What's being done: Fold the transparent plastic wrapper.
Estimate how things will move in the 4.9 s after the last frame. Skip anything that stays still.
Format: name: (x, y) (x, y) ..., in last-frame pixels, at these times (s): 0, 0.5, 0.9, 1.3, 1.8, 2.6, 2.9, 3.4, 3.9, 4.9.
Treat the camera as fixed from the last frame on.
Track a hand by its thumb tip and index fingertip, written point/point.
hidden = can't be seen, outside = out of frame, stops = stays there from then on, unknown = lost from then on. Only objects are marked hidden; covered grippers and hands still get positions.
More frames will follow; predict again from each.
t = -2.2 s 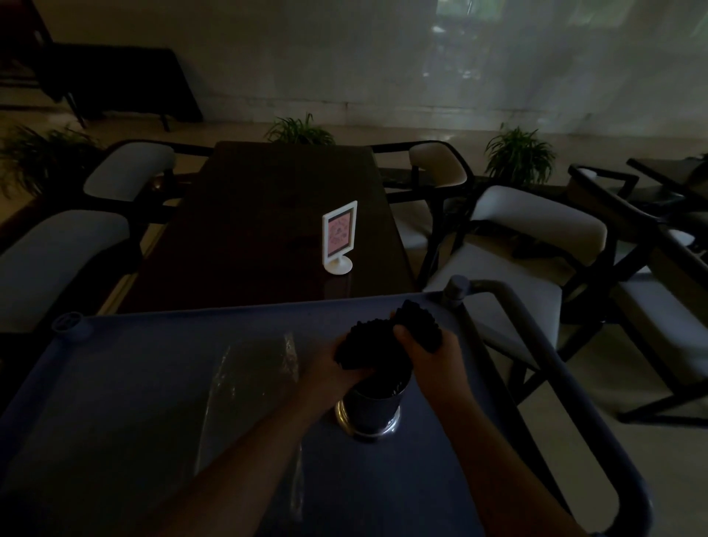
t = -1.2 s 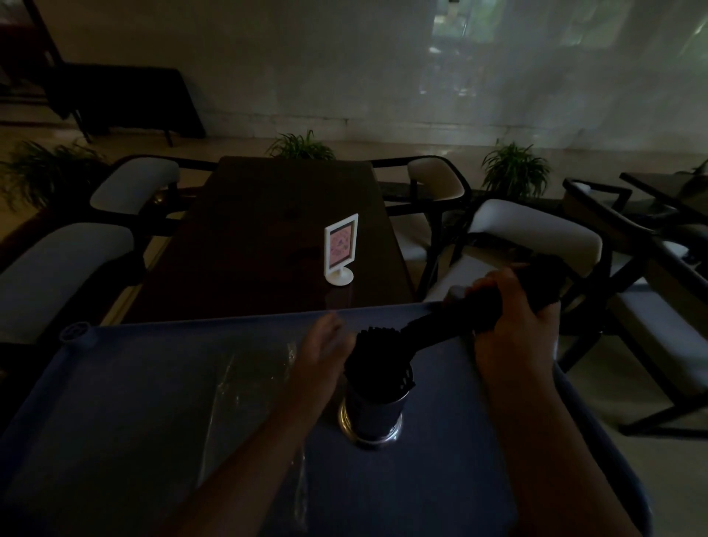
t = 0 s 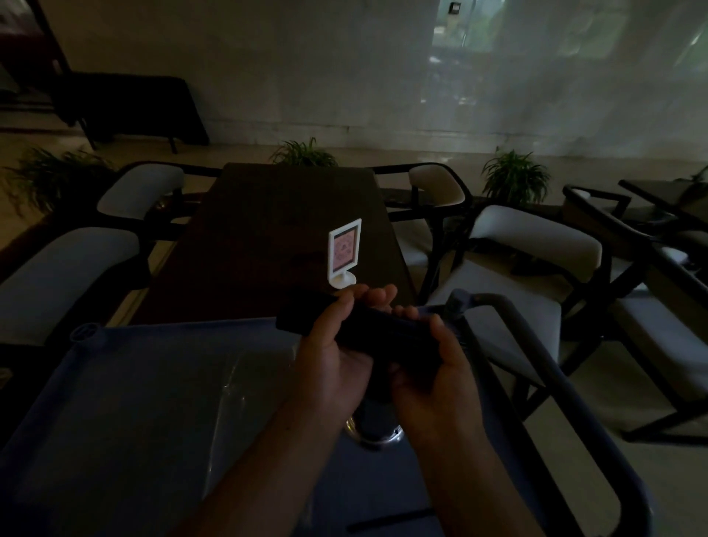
bundle of black straws: (365, 330) (362, 317) (368, 303) (431, 332) (475, 340) (417, 350) (412, 350) hidden hidden hidden
left hand: (356, 299)/(371, 292) (404, 306)/(393, 321) (401, 315)/(394, 334) (416, 349)/(421, 335) (353, 345)/(339, 331) (363, 362)/(368, 343) (364, 363)/(376, 347) (363, 363)/(375, 347) (382, 416)/(355, 358) (378, 369)/(377, 342)
right hand: (426, 320)/(414, 314) (387, 348)/(357, 337) (410, 315)/(372, 326) (405, 301)/(394, 305) (493, 303)/(491, 307) (394, 346)/(399, 331) (389, 348)/(400, 333) (377, 337)/(376, 318) (394, 406)/(413, 350) (386, 355)/(386, 347)

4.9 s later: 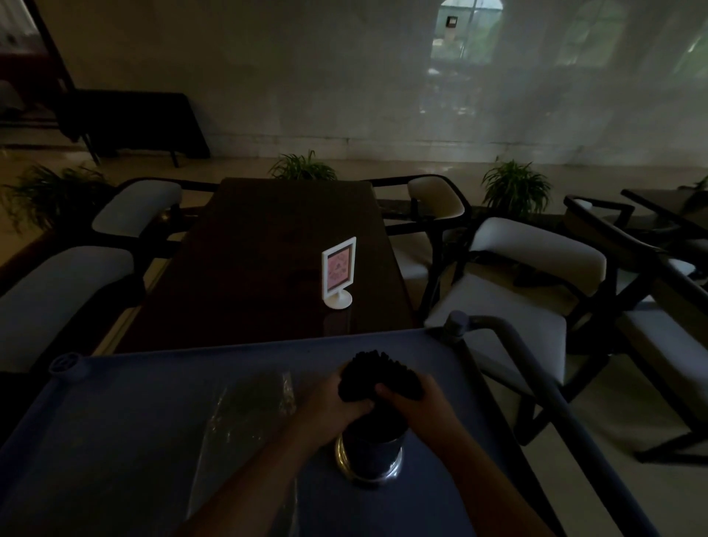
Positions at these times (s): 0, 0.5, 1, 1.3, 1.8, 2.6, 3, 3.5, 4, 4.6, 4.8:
metal holder with black straws: (372, 447) (372, 448) (382, 444) (390, 441) (408, 432) (388, 409) stops
transparent plastic wrapper: (244, 450) (244, 450) (244, 450) (244, 450) (244, 450) (244, 450) (244, 450) (241, 459) (244, 435) (239, 365) (237, 345)
left hand: (370, 406)/(368, 375) (379, 420)/(372, 368) (384, 405)/(380, 375) (389, 398)/(387, 368) (412, 386)/(405, 358) (271, 376)/(272, 367) (218, 394)/(214, 385) (216, 454)/(196, 464) (212, 437)/(208, 441) (195, 355)/(208, 344) (198, 344)/(211, 337)
right hand: (377, 390)/(378, 381) (368, 413)/(374, 367) (373, 398)/(378, 365) (388, 393)/(390, 366) (410, 389)/(412, 368) (322, 368)/(319, 345) (279, 393)/(274, 394) (277, 437)/(286, 443) (287, 426)/(288, 423) (289, 348)/(280, 351) (291, 329)/(280, 330)

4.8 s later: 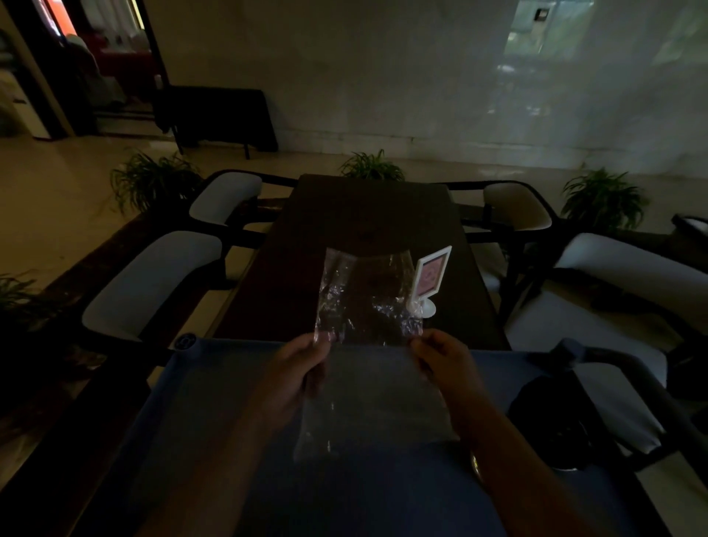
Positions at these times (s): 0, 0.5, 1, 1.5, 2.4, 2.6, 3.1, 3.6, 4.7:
transparent plastic wrapper: (370, 354) (373, 344) (378, 380) (381, 385) (375, 349) (374, 349) (379, 343) (368, 377) (365, 369)
left hand: (328, 348)/(338, 341) (325, 346)/(341, 336) (316, 345)/(330, 351) (335, 355)/(338, 325) (340, 350)/(346, 347) (326, 344)/(336, 344) (319, 344)/(330, 336) (337, 358)/(327, 363) (356, 358)/(357, 349)
right hand: (414, 343)/(404, 343) (419, 346)/(404, 336) (432, 341)/(418, 344) (409, 356)/(411, 317) (412, 337)/(405, 340) (412, 349)/(401, 351) (425, 338)/(413, 325) (408, 359)/(407, 352) (374, 370)/(366, 366)

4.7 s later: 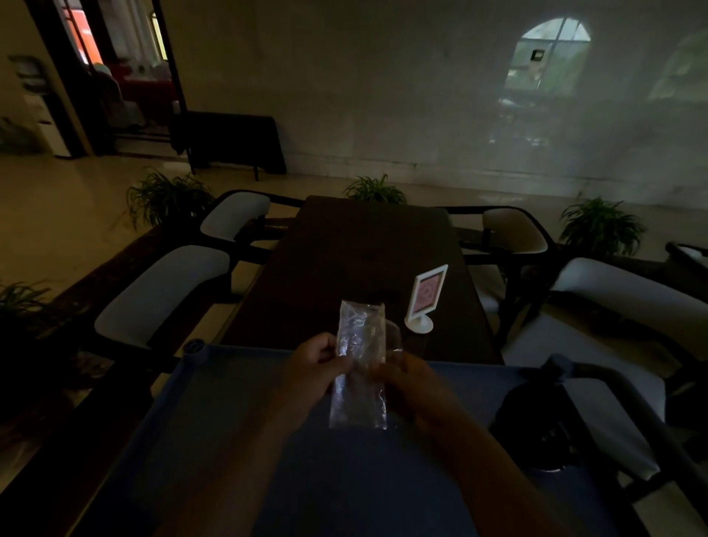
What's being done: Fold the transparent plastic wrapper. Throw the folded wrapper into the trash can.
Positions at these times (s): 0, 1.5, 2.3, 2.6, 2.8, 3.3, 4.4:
transparent plastic wrapper: (361, 365) (382, 375) (370, 384) (366, 380) (345, 353) (216, 410) outside
left hand: (353, 357)/(354, 350) (348, 359)/(361, 358) (372, 389)/(355, 336) (356, 364)/(359, 360) (334, 359)/(333, 349) (200, 418)/(196, 405) outside
right hand: (368, 367)/(362, 366) (399, 372)/(389, 365) (376, 393)/(389, 329) (369, 371)/(397, 316) (353, 372)/(369, 349) (231, 408)/(227, 406) outside

